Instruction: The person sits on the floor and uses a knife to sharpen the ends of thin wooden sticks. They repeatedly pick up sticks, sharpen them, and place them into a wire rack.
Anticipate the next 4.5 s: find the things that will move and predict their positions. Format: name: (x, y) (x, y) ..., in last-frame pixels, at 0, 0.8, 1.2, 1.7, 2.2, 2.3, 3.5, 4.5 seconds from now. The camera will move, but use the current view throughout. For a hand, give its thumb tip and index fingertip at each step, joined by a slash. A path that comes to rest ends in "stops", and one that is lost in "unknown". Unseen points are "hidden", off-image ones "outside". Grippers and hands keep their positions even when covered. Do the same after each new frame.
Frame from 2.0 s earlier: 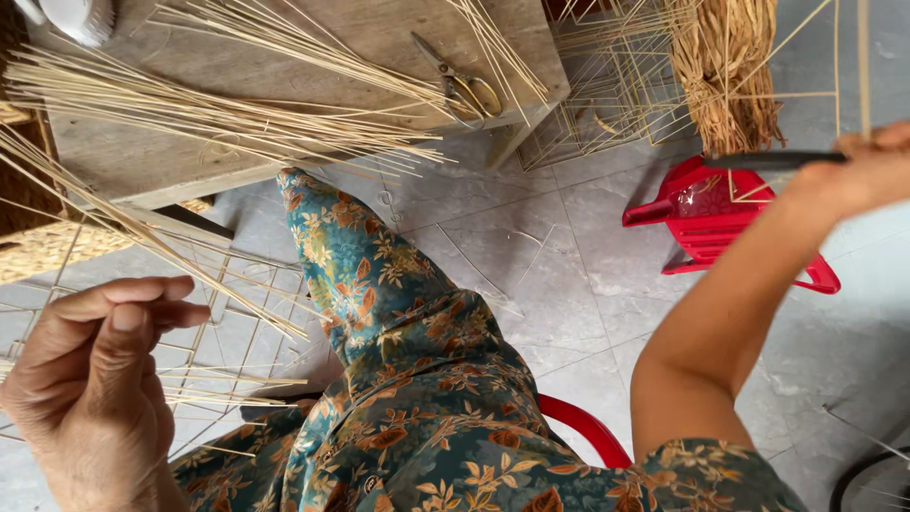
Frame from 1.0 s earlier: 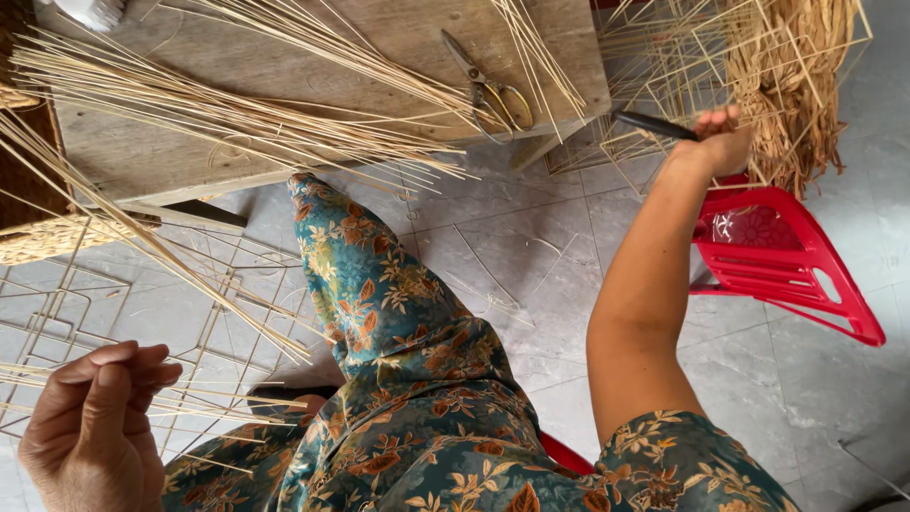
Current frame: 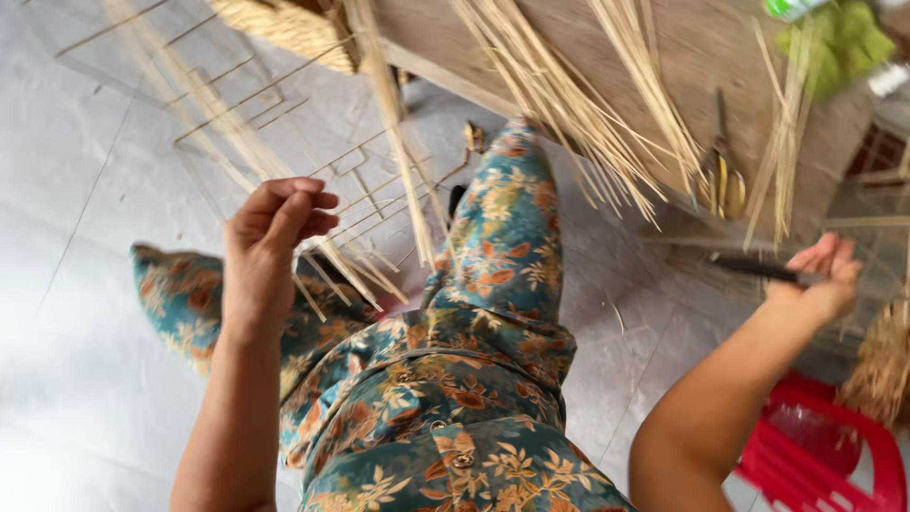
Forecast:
black-handled knife: (789, 274) (473, 171) (512, 233) (509, 250) (517, 256) (515, 256) (426, 267) (409, 386)
thin wooden stick: hidden hidden hidden (381, 64) (370, 65) (360, 65) (141, 333) (252, 458)
left hand: (300, 194)/(317, 189) (402, 195)/(407, 188) (417, 118)/(404, 131) (417, 114)/(416, 128) (395, 130)/(396, 128) (388, 138)/(388, 136) (390, 306)/(390, 282) (330, 357)/(314, 336)
right hand: (875, 256)/(860, 227) (453, 168)/(454, 161) (476, 210)/(465, 202) (474, 226)/(461, 220) (483, 228)/(466, 225) (480, 230)/(464, 225) (402, 271)/(399, 269) (416, 372)/(361, 297)

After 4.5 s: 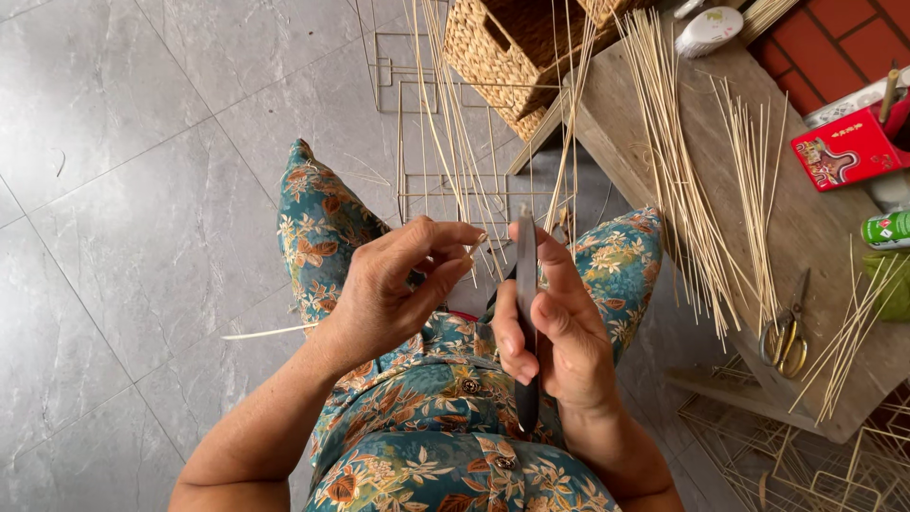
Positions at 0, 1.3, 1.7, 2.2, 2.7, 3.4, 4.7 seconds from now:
black-handled knife: (526, 316) (507, 317) (507, 315) (550, 297) (769, 280) (529, 286) (512, 323)
thin wooden stick: (355, 306) (349, 314) (351, 312) (390, 306) (606, 259) (235, 174) (360, 323)
left hand: (464, 263)/(474, 233) (473, 265)/(485, 232) (472, 263)/(487, 234) (494, 269)/(498, 251) (415, 333)/(419, 277) (172, 128)/(202, 98) (450, 278)/(480, 219)
right hand: (553, 299)/(521, 227) (521, 297)/(509, 235) (523, 291)/(511, 233) (575, 276)/(552, 218) (861, 240)/(811, 281) (502, 274)/(477, 242) (536, 294)/(508, 221)

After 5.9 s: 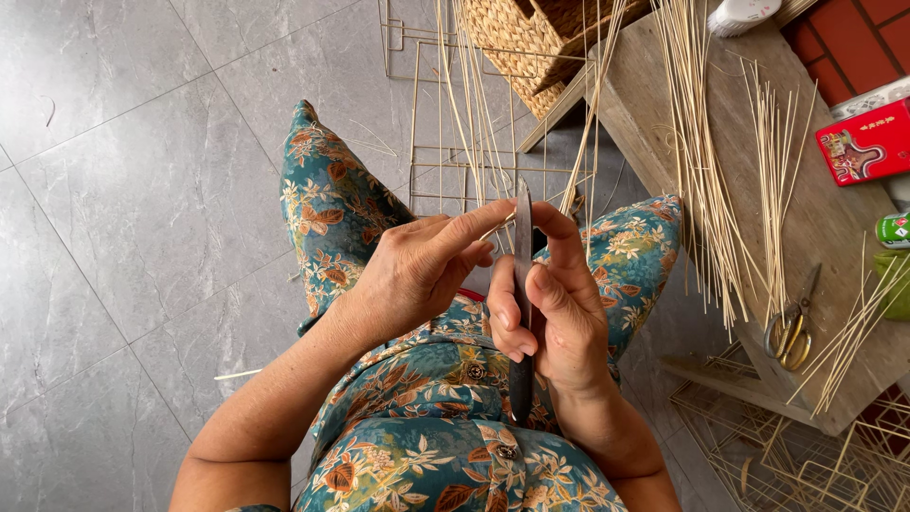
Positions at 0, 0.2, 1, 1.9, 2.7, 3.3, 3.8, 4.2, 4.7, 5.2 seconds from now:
black-handled knife: (522, 302) (525, 299) (516, 292) (510, 293) (517, 284) (520, 276) (513, 281) (518, 273) (510, 283) (515, 283)
thin wooden stick: (370, 310) (370, 313) (393, 290) (475, 214) (532, 175) (570, 138) (580, 127) (587, 129) (586, 115) (576, 133)
left hand: (475, 258)/(505, 199) (475, 256)/(505, 199) (479, 239)/(491, 202) (472, 240)/(472, 227) (466, 250)/(467, 229) (458, 246)/(465, 250) (464, 245)/(469, 243) (471, 239)/(476, 235) (468, 241)/(459, 253) (514, 195)/(511, 167)
right hand: (546, 270)/(529, 204) (552, 267)/(532, 202) (531, 246)/(511, 193) (517, 236)/(493, 208) (528, 224)/(507, 201) (528, 218)/(507, 199) (519, 220)/(501, 205) (524, 219)/(505, 204) (512, 227)/(496, 214) (510, 212)/(486, 196)

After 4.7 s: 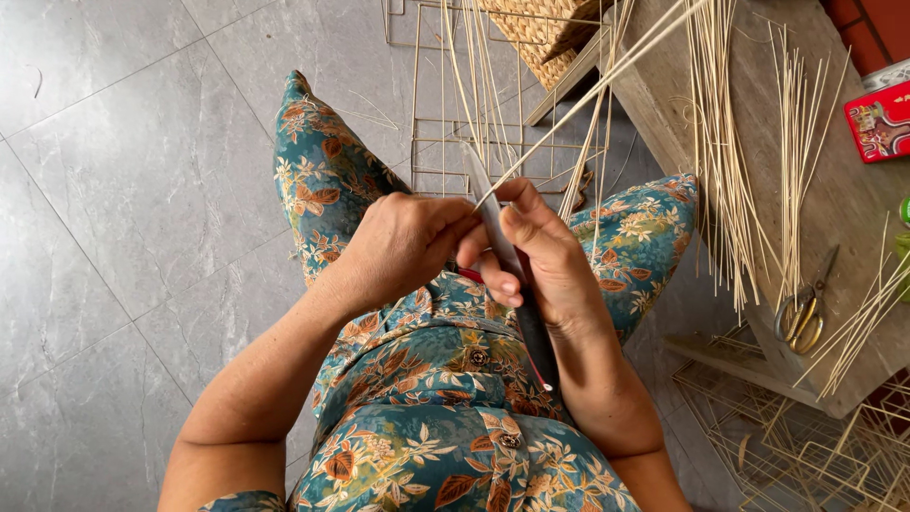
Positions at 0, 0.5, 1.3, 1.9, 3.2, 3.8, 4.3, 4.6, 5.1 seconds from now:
black-handled knife: (512, 267) (517, 268) (517, 268) (508, 281) (526, 245) (522, 225) (527, 238) (570, 241) (557, 250)
thin wooden stick: (597, 88) (586, 109) (541, 87) (514, 126) (339, 72) (350, 119) (519, 149) (504, 168) (391, 74)
thin split wooden strip: hidden (608, 106) (491, 169) (493, 168) (500, 137) (483, 119) hidden hidden hidden
left hand: (469, 223)/(460, 235) (518, 176)/(515, 146) (542, 120)/(517, 109) (539, 99)/(533, 106) (370, 103)/(370, 81) (380, 145)/(384, 124) (486, 236)/(494, 232) (490, 220)/(500, 212) (493, 172)/(499, 159)
right hand: (515, 210)/(499, 195) (513, 194)/(488, 176) (508, 195)/(490, 182) (483, 210)/(470, 204) (501, 216)/(495, 231) (498, 203)/(496, 217) (497, 218)/(496, 208) (560, 213)/(540, 195) (554, 260)/(554, 209)

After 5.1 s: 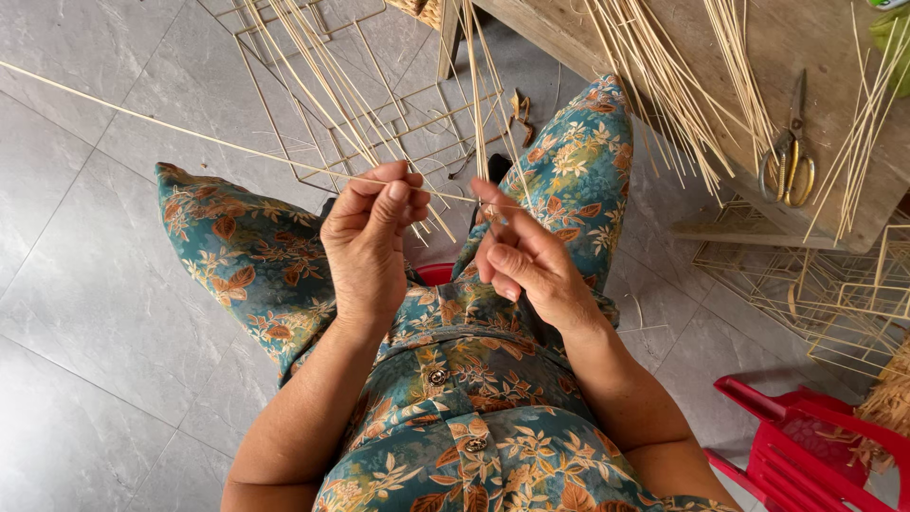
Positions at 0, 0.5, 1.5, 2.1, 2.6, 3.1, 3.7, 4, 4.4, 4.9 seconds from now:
black-handled knife: (496, 235) (496, 214) (562, 248) (812, 78) (591, 155) (545, 104) (543, 100) (536, 105) (580, 108) (558, 244)
thin wooden stick: (242, 148) (317, 248) (536, 89) (856, 53) hidden hidden hidden hidden hidden hidden
thin wooden stick: hidden hidden hidden hidden hidden (505, 82) (503, 80) (503, 75) (535, 68) (479, 173)
left hand: (397, 188)/(399, 169) (423, 223)/(444, 218) (545, 275)/(551, 267) (493, 280)/(500, 263) (511, 289)/(516, 272) (494, 289)/(499, 271) (491, 288)/(495, 270) (488, 286)/(492, 269) (487, 276)/(491, 260) (457, 139)/(464, 113)
right hand: (495, 248)/(477, 193) (483, 217)/(494, 166) (556, 196)/(550, 204) (786, 45)/(778, 58) (556, 138)/(548, 136) (524, 98)/(528, 105) (514, 94)/(529, 109) (509, 103)/(519, 113) (546, 104)/(547, 106) (529, 240)/(528, 239)

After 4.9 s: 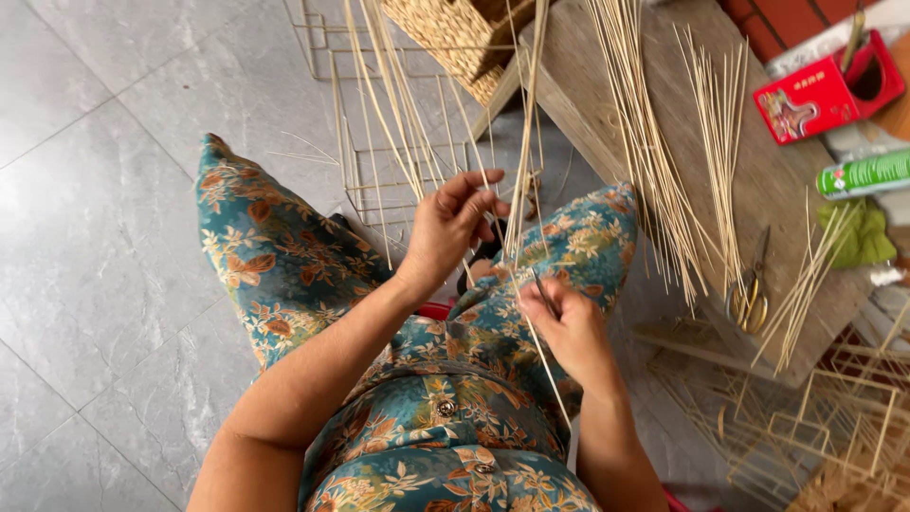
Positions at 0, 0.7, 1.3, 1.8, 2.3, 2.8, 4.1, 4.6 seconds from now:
black-handled knife: (552, 310) (554, 341) (516, 205) (506, 186) (472, 186) (561, 185) (564, 202) (564, 279)
thin wooden stick: (498, 228) (472, 246) (460, 108) (470, 99) (429, 115) hidden hidden hidden
thin wooden stick: hidden hidden hidden hidden hidden (534, 124) (528, 136) (517, 163)
left hand: (491, 192)/(501, 172) (407, 114)/(400, 81) (446, 147)/(431, 85) (401, 174)/(399, 148) (403, 184)/(400, 160) (396, 192)/(395, 169) (513, 156)/(512, 150) (518, 142)/(528, 141)
right hand: (527, 300)/(525, 299) (528, 339)/(526, 338) (489, 194)/(491, 195) (483, 174)/(486, 175) (453, 175)/(457, 180) (538, 177)/(539, 183) (537, 182)/(539, 191) (532, 259)/(527, 263)

